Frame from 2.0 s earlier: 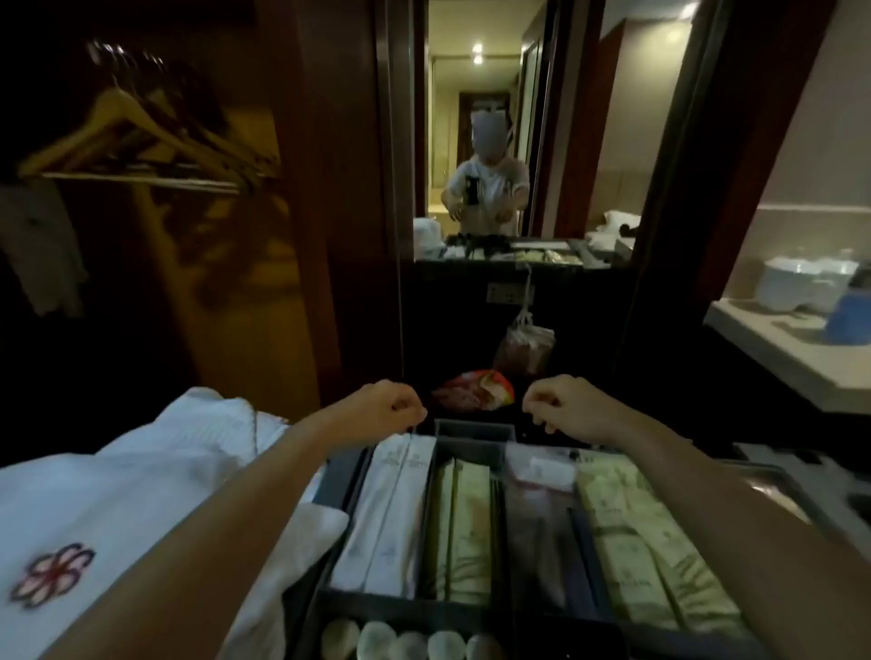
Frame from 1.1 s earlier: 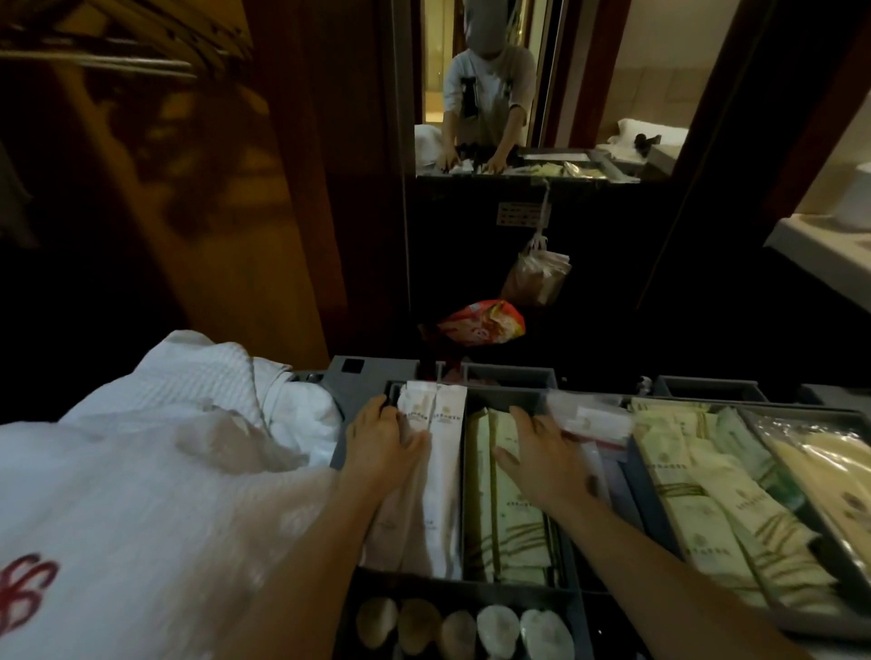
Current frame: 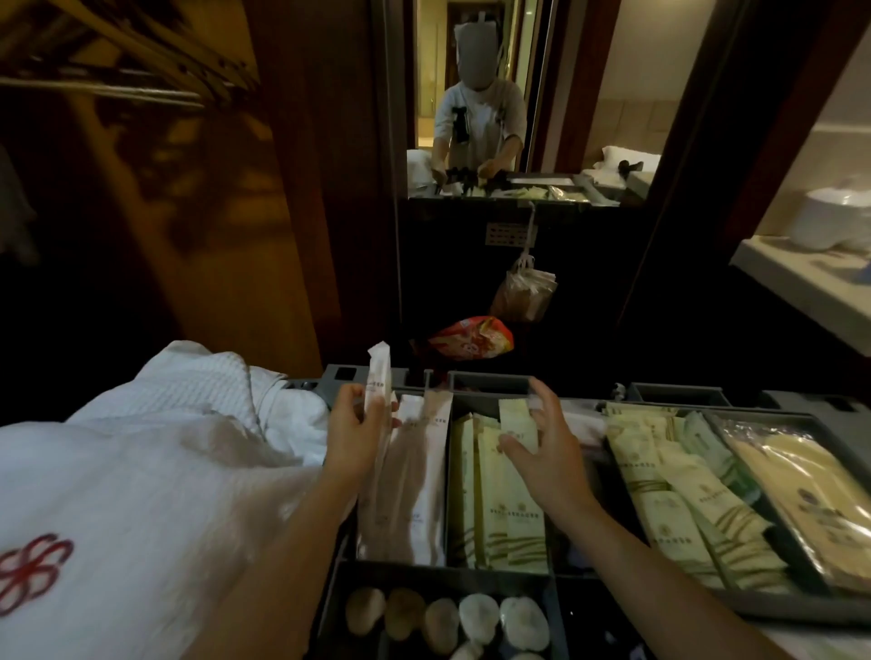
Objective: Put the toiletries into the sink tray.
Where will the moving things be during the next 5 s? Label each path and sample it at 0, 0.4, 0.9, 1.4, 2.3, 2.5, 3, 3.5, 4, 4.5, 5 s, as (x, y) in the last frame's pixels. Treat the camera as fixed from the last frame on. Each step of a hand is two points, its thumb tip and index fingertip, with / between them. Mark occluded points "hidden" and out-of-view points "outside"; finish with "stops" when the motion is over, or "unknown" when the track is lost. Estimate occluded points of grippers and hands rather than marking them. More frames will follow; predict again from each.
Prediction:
long white toiletry packet: (374, 449) (408, 455) outside hidden hidden hidden hidden hidden hidden hidden hidden
pale yellow striped toiletry packet: (521, 483) (512, 489) outside hidden hidden hidden hidden hidden hidden hidden hidden
left hand: (378, 392)/(379, 395) (401, 391)/(391, 384) outside unknown
right hand: (500, 430)/(525, 375) (482, 448)/(479, 442) (318, 595)/(312, 600) unknown

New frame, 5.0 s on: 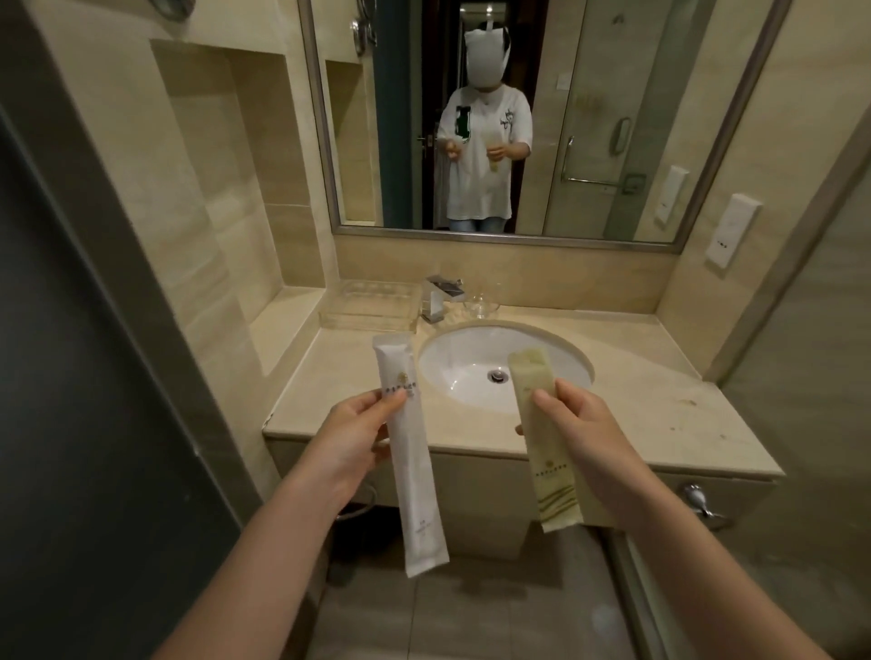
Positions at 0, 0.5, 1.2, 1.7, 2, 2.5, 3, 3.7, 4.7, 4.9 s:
long white toiletry packet: (411, 456) (447, 341) (447, 318) (421, 310) (421, 306) (431, 304) (411, 315) (386, 328) (363, 345) (364, 346)
pale yellow striped toiletry packet: (546, 440) (485, 326) (457, 308) (429, 302) (424, 301) (431, 298) (413, 310) (390, 324) (382, 343) (381, 338)
clear acrylic tray drawer: (370, 309) (370, 309) (370, 309) (370, 309) (370, 309) (373, 313) (366, 331) stops
left hand: (406, 390)/(416, 394) (431, 304)/(441, 307) (437, 296)/(440, 301) (413, 298)/(416, 300) (384, 304)/(390, 312) (369, 311)/(370, 324) (360, 342)/(367, 346) (351, 344)/(354, 344) (335, 327)/(332, 328) (344, 338)/(334, 334)
right hand: (534, 386)/(516, 397) (475, 295)/(467, 288) (446, 293)/(431, 287) (419, 305)/(414, 285) (418, 304)/(414, 289) (426, 301)/(424, 287) (409, 315)/(402, 299) (389, 329)/(388, 324) (381, 343)/(383, 343) (380, 339)/(384, 340)

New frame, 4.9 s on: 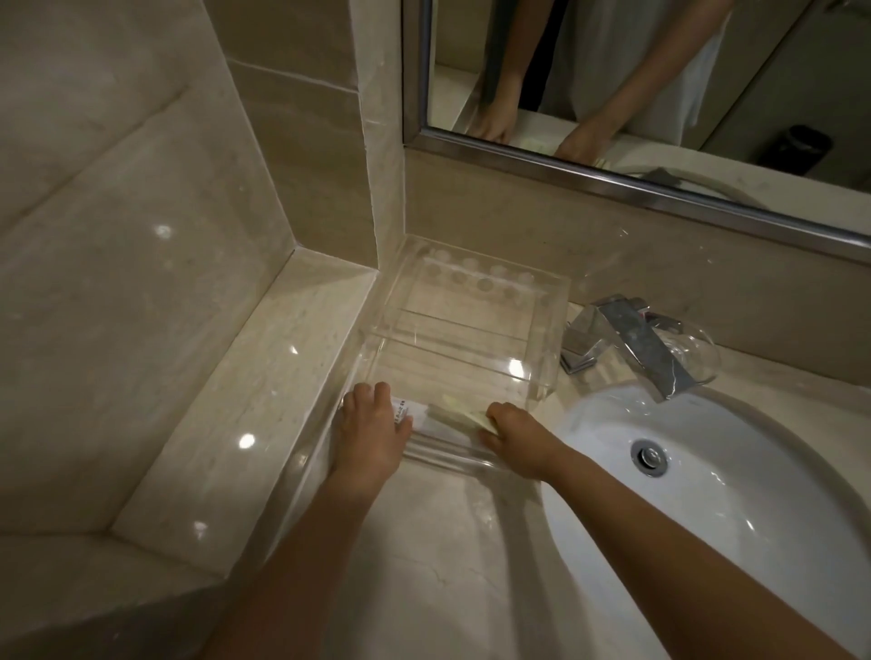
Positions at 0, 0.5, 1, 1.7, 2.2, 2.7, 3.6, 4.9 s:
pale yellow striped toiletry packet: (479, 422) (467, 391) (445, 387) (454, 405) (454, 405) hidden hidden hidden
left hand: (407, 407)/(386, 386) (452, 373)/(453, 371) (404, 370)/(390, 359) (463, 462)/(455, 440) outside unknown
right hand: (478, 428)/(485, 430) (451, 405)/(464, 376) (495, 429)/(473, 389) (506, 445)/(492, 431) outside unknown

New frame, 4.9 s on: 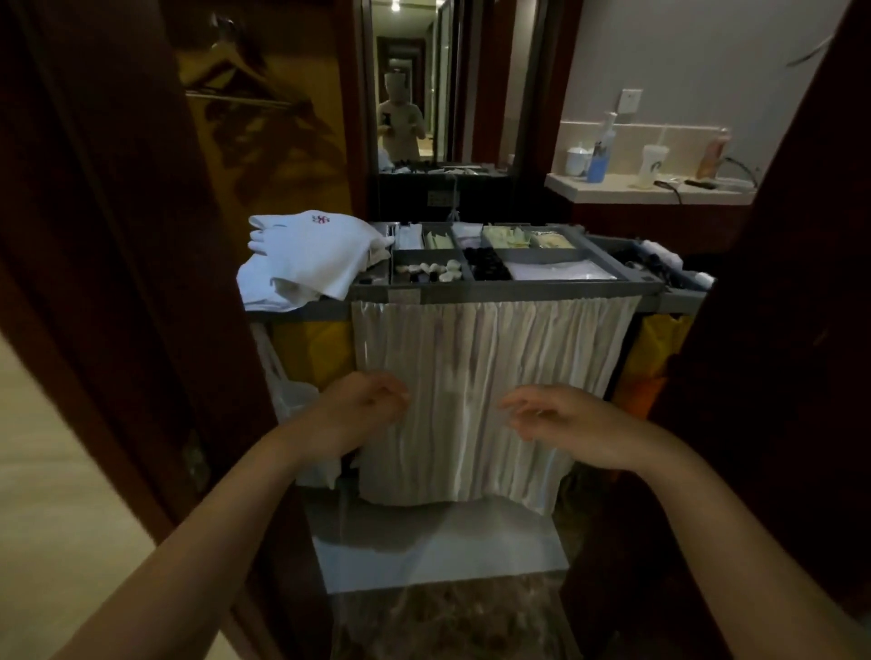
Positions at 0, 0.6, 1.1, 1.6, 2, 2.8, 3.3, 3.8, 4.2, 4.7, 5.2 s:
frosted shaving kit packet: hidden hidden hidden hidden (465, 230) (465, 243) (443, 223) (437, 226) (436, 226) (429, 211) (406, 199)
frosted packet with pink nail file: hidden (468, 230) (468, 230) (468, 230) (468, 230) (468, 230) (468, 230) (461, 231) (464, 235) (465, 209) (431, 193)
left hand: (407, 395)/(416, 399) (437, 287)/(441, 291) (464, 237)/(468, 240) (451, 228)/(452, 230) (448, 231)/(450, 236) (445, 236)/(449, 237) (450, 229)/(451, 235) (443, 232)/(444, 233) (443, 232)/(442, 232) (437, 217)/(435, 216) (408, 198)/(410, 198)
right hand: (507, 415)/(488, 400) (496, 297)/(485, 293) (509, 247)/(501, 247) (489, 228)/(484, 230) (476, 231)/(472, 232) (466, 237)/(466, 224) (443, 221)/(447, 206) (461, 238)/(463, 226) (463, 239)/(467, 226) (460, 214)/(462, 203) (429, 192)/(422, 184)

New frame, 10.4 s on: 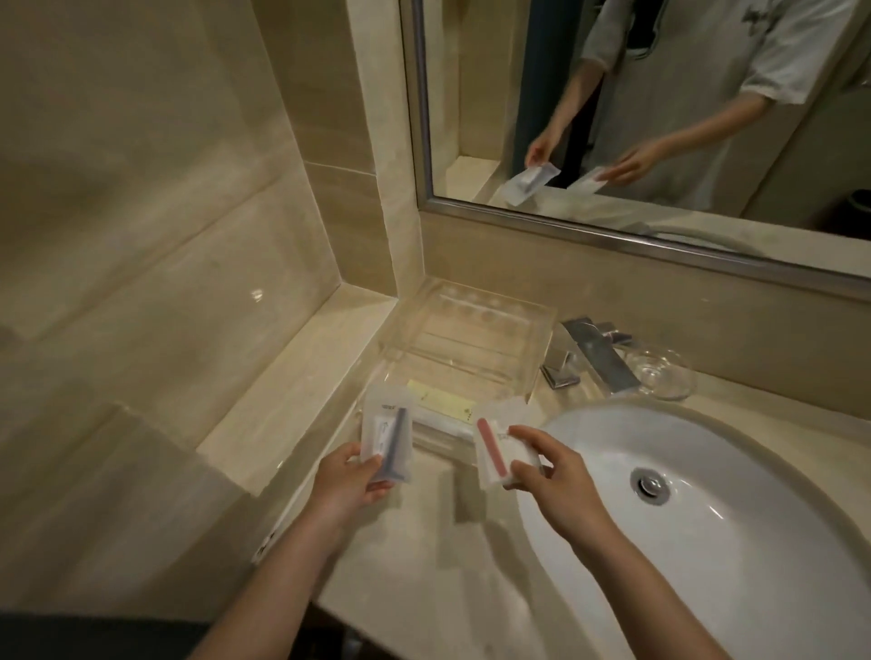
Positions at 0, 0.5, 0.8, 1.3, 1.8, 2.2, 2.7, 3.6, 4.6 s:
frosted shaving kit packet: (386, 434) (402, 389) (401, 383) (404, 376) (403, 384) (403, 384) (403, 384) (403, 384) hidden
frosted packet with pink nail file: (504, 442) (468, 421) (458, 421) (453, 421) (444, 395) (441, 386) (436, 389) (436, 389) hidden
left hand: (380, 458)/(379, 450) (390, 397)/(390, 391) (386, 382)/(383, 382) (414, 393)/(413, 359) (408, 396)/(407, 366) (413, 396)/(409, 365) (415, 396)/(415, 366) outside unknown
right hand: (515, 467)/(503, 430) (477, 432)/(470, 405) (466, 433)/(462, 406) (457, 434)/(459, 408) (444, 413)/(449, 385) (443, 405)/(448, 376) (444, 401)/(446, 385) outside unknown

